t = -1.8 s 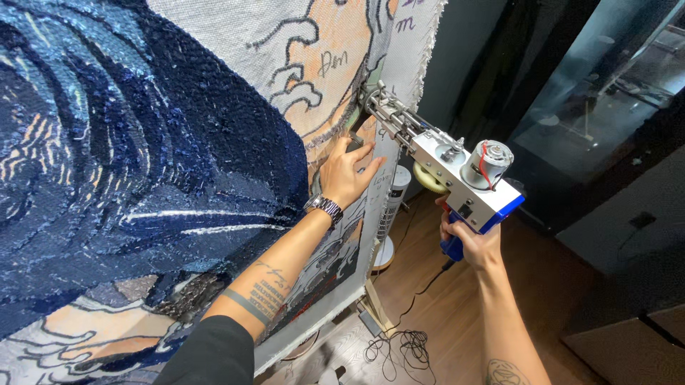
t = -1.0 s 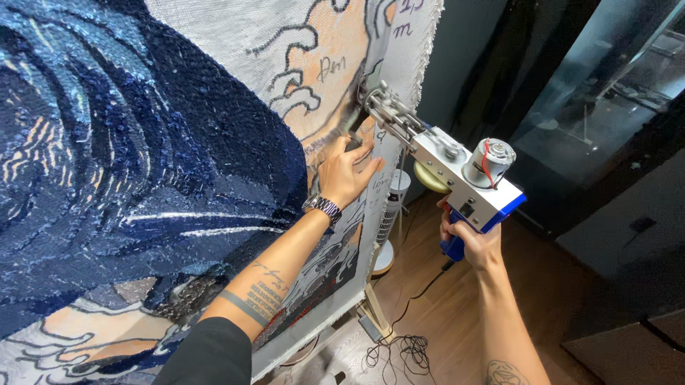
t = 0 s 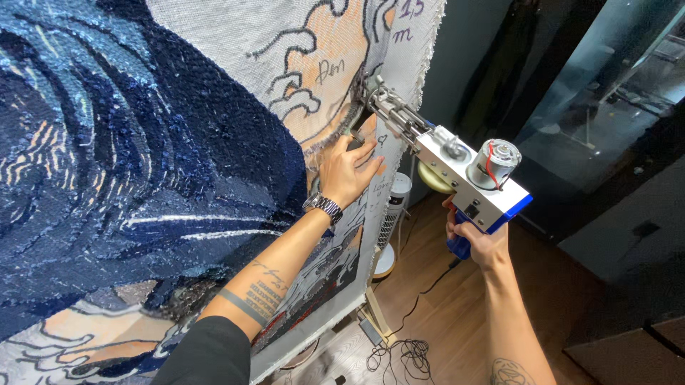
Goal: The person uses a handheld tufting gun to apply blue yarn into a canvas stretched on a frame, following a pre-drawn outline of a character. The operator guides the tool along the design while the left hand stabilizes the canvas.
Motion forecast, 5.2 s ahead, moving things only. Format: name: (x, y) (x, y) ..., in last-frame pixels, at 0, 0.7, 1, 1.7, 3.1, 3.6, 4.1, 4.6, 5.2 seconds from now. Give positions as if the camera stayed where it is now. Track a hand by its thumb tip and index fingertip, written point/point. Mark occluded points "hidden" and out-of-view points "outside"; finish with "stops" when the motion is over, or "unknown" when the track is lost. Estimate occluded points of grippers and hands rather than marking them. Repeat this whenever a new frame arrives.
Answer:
silver and blue tufting gun: (457, 170) (459, 168) (460, 168) (468, 165) (489, 196) (477, 193) (473, 190) (460, 177) (455, 171)
left hand: (380, 160)/(374, 144) (382, 158)/(376, 143) (382, 158)/(375, 143) (387, 163)/(377, 146) (427, 165)/(420, 162) (413, 180)/(410, 177) (411, 179)/(407, 176) (403, 169)/(398, 167) (399, 168)/(392, 161)
right hand: (454, 224)/(449, 206) (455, 225)/(447, 204) (454, 224)/(448, 206) (463, 227)/(445, 200) (480, 262)/(468, 225) (471, 258)/(460, 223) (471, 255)/(459, 224) (455, 240)/(445, 211) (444, 229)/(434, 206)

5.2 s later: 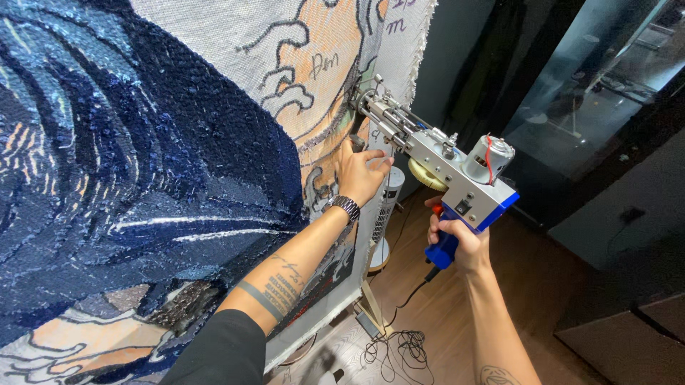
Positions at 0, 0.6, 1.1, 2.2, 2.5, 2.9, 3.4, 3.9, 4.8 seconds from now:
silver and blue tufting gun: (448, 166) (452, 161) (451, 164) (486, 190) (475, 187) (467, 183) (464, 183) (446, 170) (444, 167)
left hand: (392, 163)/(385, 157) (404, 156)/(376, 135) (414, 159)/(382, 134) (423, 164)/(418, 157) (414, 173)/(410, 167) (408, 176)/(405, 171) (407, 176)/(403, 173) (396, 167)/(391, 164) (396, 160)/(372, 141)
right hand: (439, 224)/(429, 202) (445, 225)/(434, 198) (447, 223)/(440, 205) (478, 254)/(465, 220) (470, 253)/(457, 219) (466, 249)/(453, 217) (461, 248)/(450, 221) (439, 233)/(428, 211) (432, 226)/(424, 206)

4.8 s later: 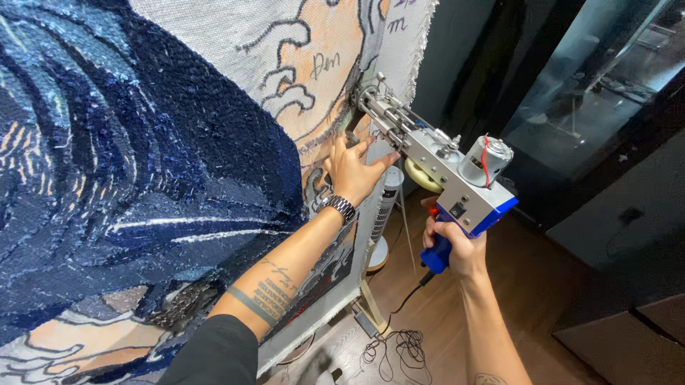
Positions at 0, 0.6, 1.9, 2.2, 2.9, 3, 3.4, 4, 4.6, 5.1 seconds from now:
silver and blue tufting gun: (445, 166) (448, 162) (451, 161) (450, 159) (466, 175) (474, 183) (486, 195) (474, 186) (467, 181) (453, 169)
left hand: (398, 158)/(374, 139) (403, 159)/(375, 137) (402, 155)/(375, 135) (401, 156)/(374, 134) (411, 156)/(404, 152) (419, 161)/(412, 156) (430, 168)/(422, 165) (416, 174)/(410, 169) (413, 170)/(408, 163) (404, 156)/(395, 145)
right hand: (433, 225)/(425, 205) (437, 226)/(428, 204) (440, 222)/(431, 201) (441, 223)/(431, 204) (457, 240)/(444, 212) (466, 248)/(453, 218) (477, 261)/(465, 230) (470, 253)/(455, 225) (463, 245)/(451, 223) (442, 225)/(438, 205)

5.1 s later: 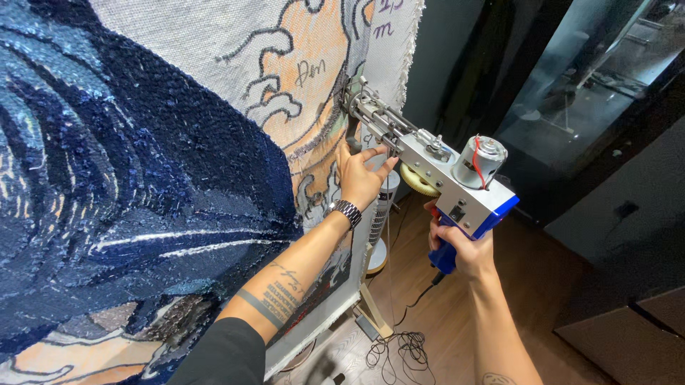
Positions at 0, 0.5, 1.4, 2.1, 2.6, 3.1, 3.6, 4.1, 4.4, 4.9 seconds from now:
silver and blue tufting gun: (443, 171) (445, 168) (472, 187) (465, 181) (454, 173) (438, 164) stops
left hand: (394, 160)/(384, 148) (397, 160)/(370, 140) (409, 166)/(404, 158) (403, 171)/(398, 165) (398, 164)/(393, 160) (390, 157)/(380, 149) (393, 158)/(377, 145) (400, 157)/(379, 141) (404, 154)/(380, 137) (403, 151)/(381, 135)
right hand: (434, 229)/(429, 209) (434, 226)/(425, 214) (464, 252)/(448, 225) (461, 247)/(447, 224) (449, 237)/(438, 218) (426, 226)/(416, 210) (432, 228)/(418, 212) (435, 228)/(425, 212) stops

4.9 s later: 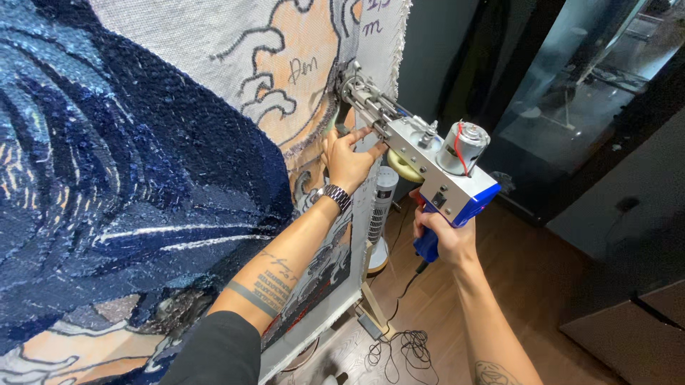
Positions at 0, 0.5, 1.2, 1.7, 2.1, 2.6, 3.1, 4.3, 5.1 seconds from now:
silver and blue tufting gun: (427, 160) (447, 206) (479, 223) (480, 247) (475, 257) (477, 260) (450, 260) (417, 246) (414, 230)
left hand: (390, 146)/(369, 131) (397, 167)/(392, 163) (386, 176)/(372, 185) (344, 92)/(336, 107) (345, 114)/(334, 110) (343, 172)/(355, 139) (372, 251)/(354, 231) (371, 236)/(364, 220) (364, 226)/(361, 217)
right hand: (418, 217)/(410, 201) (434, 256)/(429, 238) (467, 272)/(470, 288) (470, 299)/(472, 297) (467, 311)/(474, 297) (471, 319)/(474, 307) (447, 322)/(447, 305) (416, 309)/(416, 290) (409, 295)/(406, 274)

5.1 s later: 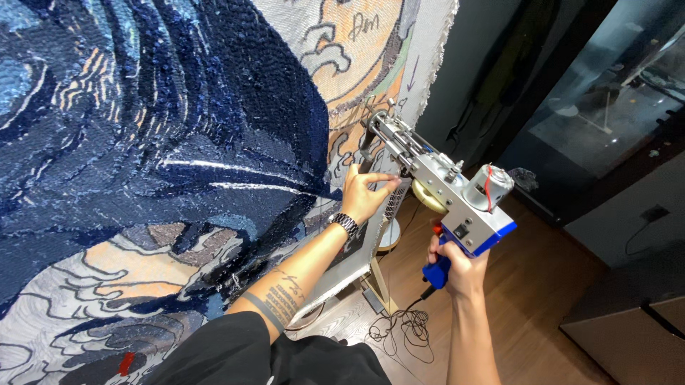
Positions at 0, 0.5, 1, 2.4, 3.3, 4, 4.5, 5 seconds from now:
silver and blue tufting gun: (447, 190) (450, 194) (447, 189) (427, 175) (456, 198) (452, 188) (445, 181) (432, 171)
left hand: (397, 185)/(394, 176) (403, 185)/(399, 176) (402, 183)/(397, 175) (385, 169)/(372, 155) (411, 175)/(408, 171) (408, 177)/(404, 172) (404, 174)/(399, 168) (398, 166)/(390, 156)
right hand: (437, 245)/(436, 227) (440, 250)/(436, 227) (437, 246)/(432, 223) (425, 222)/(424, 222) (451, 244)/(452, 223) (443, 240)/(444, 237) (436, 228)/(436, 220) (424, 218)/(423, 212)

